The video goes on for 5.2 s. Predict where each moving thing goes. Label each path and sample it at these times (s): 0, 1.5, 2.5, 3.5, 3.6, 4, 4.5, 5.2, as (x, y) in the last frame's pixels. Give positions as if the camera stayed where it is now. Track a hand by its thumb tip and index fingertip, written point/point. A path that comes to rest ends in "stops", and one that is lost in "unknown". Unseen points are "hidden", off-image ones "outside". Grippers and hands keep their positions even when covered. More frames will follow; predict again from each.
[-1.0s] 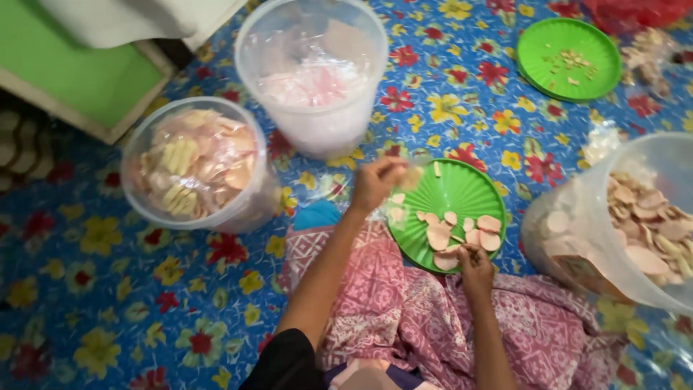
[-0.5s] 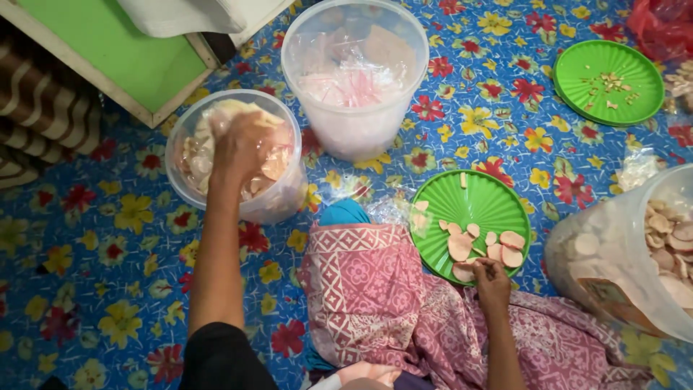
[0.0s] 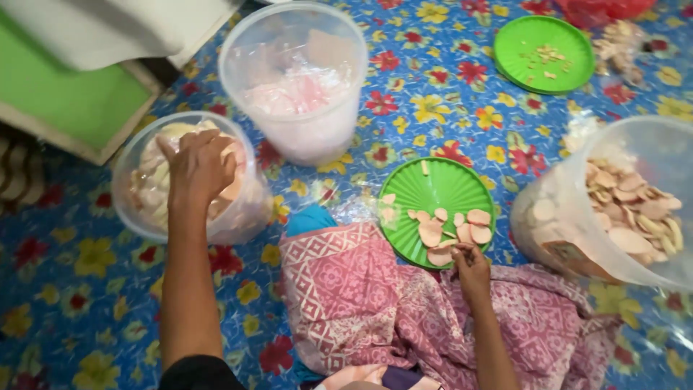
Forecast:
handful of pink round crackers: hidden hidden (644, 226) (668, 216) (674, 205) (512, 197) (440, 227) (454, 223)
left hand: (233, 157)/(232, 143) (426, 212)/(426, 204) (423, 211)/(426, 203) (420, 212)/(422, 204) stops
right hand: (454, 251)/(456, 246) (611, 223)/(627, 210) (586, 249)/(606, 212) (657, 201)/(652, 185) (658, 186)/(655, 168) (497, 190)/(499, 165) (434, 223)/(452, 201) (644, 190)/(648, 187)

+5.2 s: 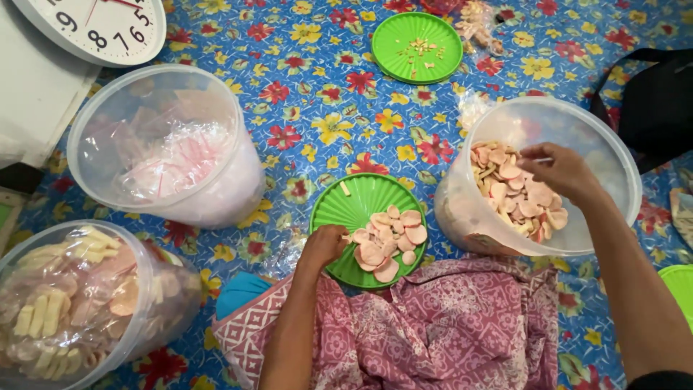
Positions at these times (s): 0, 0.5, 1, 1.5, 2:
right hand: (518, 164)/(521, 158) (470, 190)/(472, 147) (470, 191)/(470, 147) (473, 189)/(470, 170) (465, 209)/(464, 176)

